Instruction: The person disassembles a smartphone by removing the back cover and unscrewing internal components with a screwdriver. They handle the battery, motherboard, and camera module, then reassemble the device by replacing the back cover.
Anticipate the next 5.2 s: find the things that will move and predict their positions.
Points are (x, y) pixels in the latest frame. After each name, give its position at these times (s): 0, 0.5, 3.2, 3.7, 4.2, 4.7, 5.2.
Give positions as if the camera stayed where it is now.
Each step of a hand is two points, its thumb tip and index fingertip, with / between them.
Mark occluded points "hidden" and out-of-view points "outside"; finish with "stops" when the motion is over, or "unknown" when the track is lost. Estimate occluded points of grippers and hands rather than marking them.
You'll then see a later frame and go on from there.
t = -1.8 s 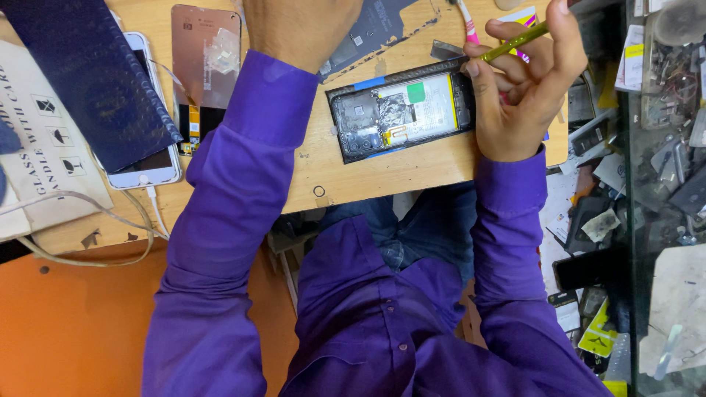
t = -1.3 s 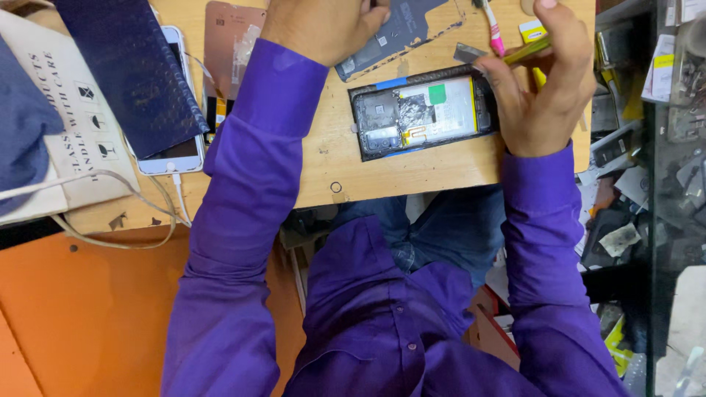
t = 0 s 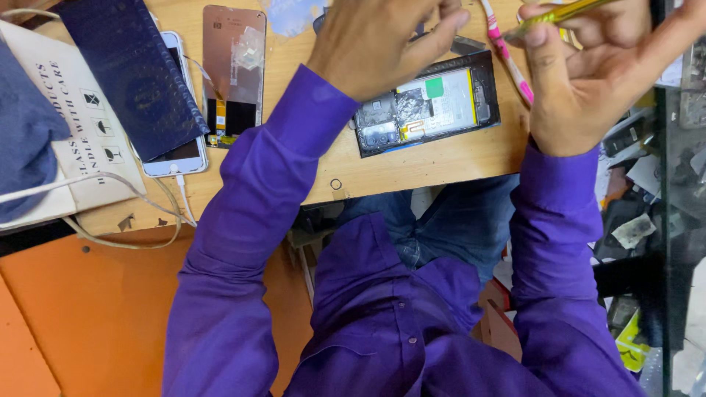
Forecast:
yellow-green precision screwdriver: (565, 12) (543, 17) (556, 69) (549, 70) (543, 63) (532, 61) (535, 62)
left hand: (457, 30)/(451, 19) (467, 45)/(462, 30) unknown
right hand: (528, 31)/outside (534, 20)/outside (519, 90)/(615, 59) (512, 90)/(601, 57) (504, 73)/(577, 23) (511, 72)/(556, 22) (514, 76)/(557, 22)

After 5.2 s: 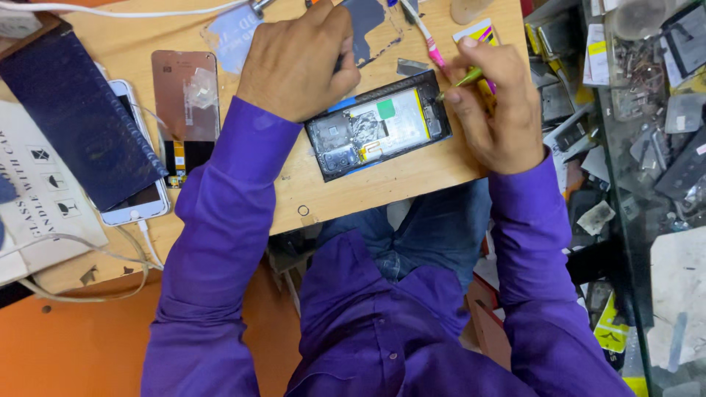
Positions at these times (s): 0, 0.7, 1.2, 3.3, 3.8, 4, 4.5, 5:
yellow-green precision screwdriver: (468, 78) (538, 52) (512, 63) (482, 95) (467, 93) (477, 90) (475, 89) (521, 86)
left hand: (347, 53)/(335, 45) (431, 93)/(425, 80) (435, 92)/(420, 76) (332, 23)/(315, 24) (336, 39)/(329, 31) (336, 36)/(327, 29) (398, 50)/(375, 42) (448, 116)/(431, 95)
right hand: (453, 92)/(478, 43) (481, 73)/(619, 21) (465, 80)/(602, 33) (457, 104)/(512, 61) (448, 108)/(491, 54) (451, 102)/(499, 53) (452, 104)/(495, 47) (475, 104)/(607, 75)

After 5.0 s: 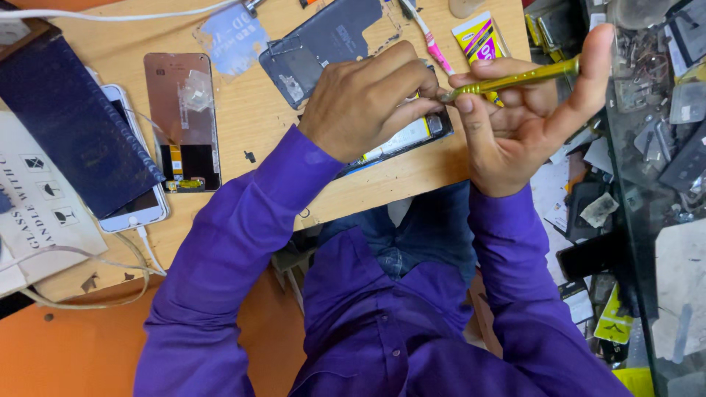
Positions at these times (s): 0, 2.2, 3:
yellow-green precision screwdriver: (513, 81) (481, 119) (523, 106)
left hand: (439, 114)/(420, 93) (309, 44)/(300, 29) (329, 64)/(325, 56)
right hand: (466, 100)/(603, 68) (454, 125)/(500, 89) (478, 121)/(582, 84)

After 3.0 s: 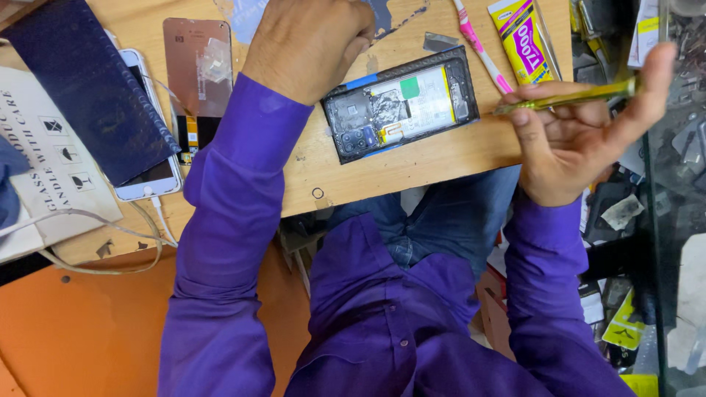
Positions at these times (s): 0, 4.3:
yellow-green precision screwdriver: (568, 99) outside
right hand: (516, 113)/(642, 78) (439, 32)/outside

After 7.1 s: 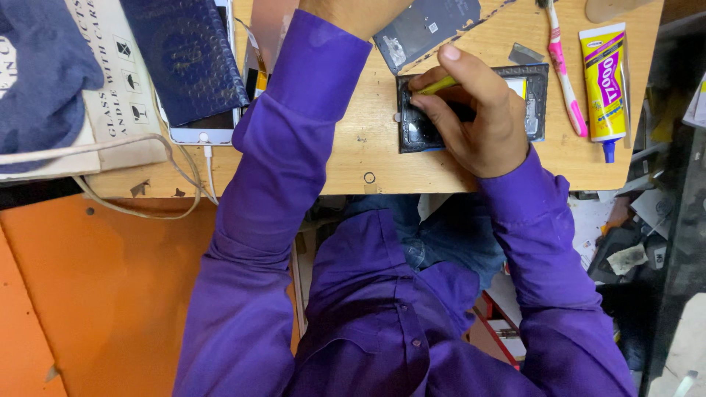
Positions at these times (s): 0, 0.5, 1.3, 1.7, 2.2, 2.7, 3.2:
yellow-green precision screwdriver: (437, 86) (427, 77) (422, 74) (438, 81) (623, 47) outside outside
right hand: (416, 99)/(448, 49) (415, 89)/(438, 39) (409, 94)/(427, 34) (411, 97)/(433, 36) (570, 55)/(704, 6) outside outside

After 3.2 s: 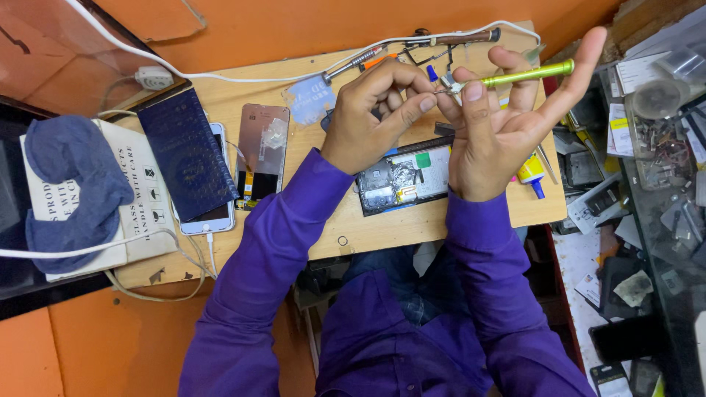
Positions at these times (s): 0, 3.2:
yellow-green precision screwdriver: (512, 77) (365, 180)
left hand: (429, 101)/(423, 88) (364, 117)/(357, 110)
right hand: (471, 82)/(592, 55) (363, 191)/(354, 160)

